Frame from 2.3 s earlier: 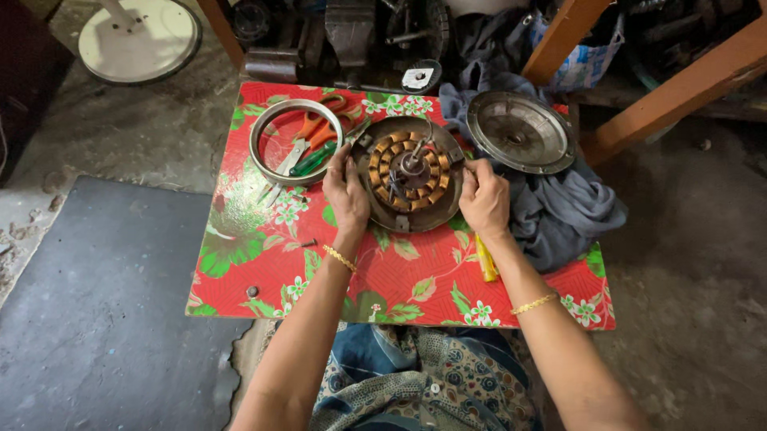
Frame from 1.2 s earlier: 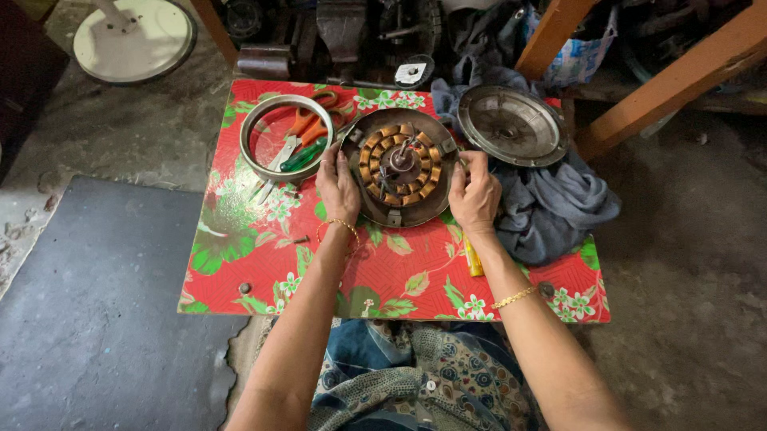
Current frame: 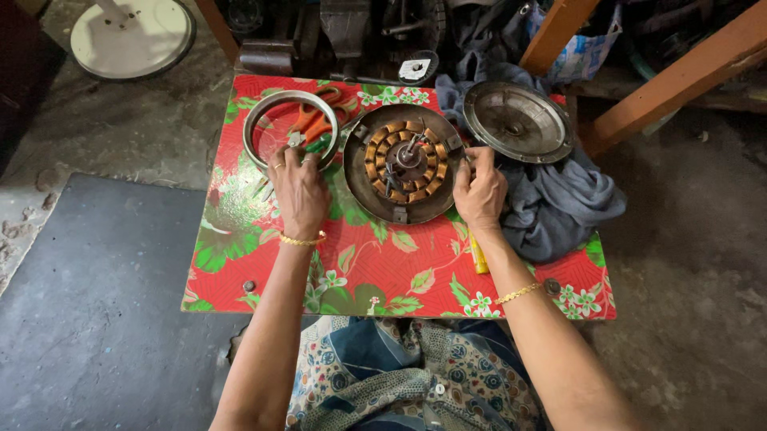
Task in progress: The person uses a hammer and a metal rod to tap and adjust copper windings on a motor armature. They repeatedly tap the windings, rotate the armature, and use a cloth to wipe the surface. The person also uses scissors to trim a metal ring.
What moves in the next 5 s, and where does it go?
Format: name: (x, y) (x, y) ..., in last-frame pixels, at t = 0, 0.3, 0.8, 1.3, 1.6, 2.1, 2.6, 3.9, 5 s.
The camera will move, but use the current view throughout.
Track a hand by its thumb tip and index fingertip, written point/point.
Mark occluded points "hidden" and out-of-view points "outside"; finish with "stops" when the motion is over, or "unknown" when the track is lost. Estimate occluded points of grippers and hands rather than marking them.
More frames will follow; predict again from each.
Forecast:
silver metal ring: (290, 133) (291, 137) (289, 137) (328, 125) (386, 147) (437, 185) (374, 205) (277, 182) (303, 186)
orange-handled scissors: (302, 129) (302, 129) (302, 129) (302, 129) (302, 129) (302, 129) (302, 129) (302, 129) (306, 49)
left hand: (316, 175)/(315, 157) (317, 167)/(316, 156) (319, 164)/(317, 154) (352, 174)/(351, 164) (397, 224)/(404, 199) (417, 282)/(442, 241) (343, 188)/(332, 199) (278, 166)/(259, 187) (285, 165)/(292, 171)
right hand: (464, 162)/(469, 152) (465, 164)/(471, 152) (466, 164)/(472, 154) (467, 163)/(474, 153) (467, 163)/(475, 153) (505, 124)/(465, 141) (492, 110)/(475, 112) (342, 42)/(365, 34) (293, 35)/(295, 19)

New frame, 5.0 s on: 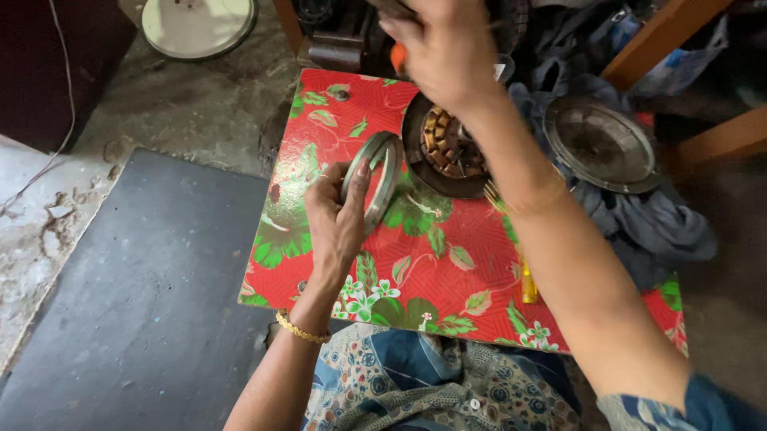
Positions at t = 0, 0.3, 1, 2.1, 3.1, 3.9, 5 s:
silver metal ring: (373, 184) (400, 196) (410, 185) (396, 196) (407, 199) stops
orange-handled scissors: (401, 42) (513, 176) (464, 184) (529, 250) (485, 224) (490, 214) (486, 234)
left hand: (363, 164)/(367, 170) (400, 180)/(399, 155) (438, 225)/(420, 153) (409, 175)/(396, 150) (410, 136)/(408, 128) stops
right hand: (390, 26)/(396, 9) (501, 168)/(508, 166) (456, 187)/(459, 179) (513, 242)/(498, 223) (452, 212)/(454, 207) (452, 211)/(459, 196) (452, 220)/(457, 203)

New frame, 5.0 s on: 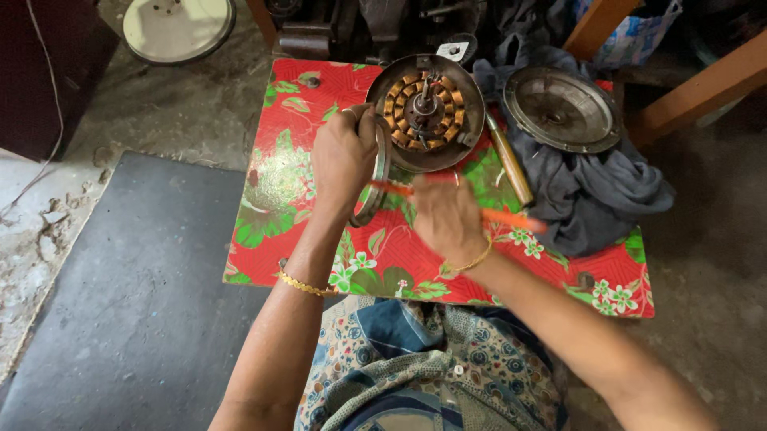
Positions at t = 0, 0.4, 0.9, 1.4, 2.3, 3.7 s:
silver metal ring: (373, 171) (372, 173) (370, 174) (366, 181) (362, 180) (361, 190)
right hand: (419, 193)/(423, 176) (423, 199)/(428, 189) (415, 185)/(421, 185) (411, 205)/(419, 192) (406, 201)/(421, 197) (397, 194)/(413, 191)

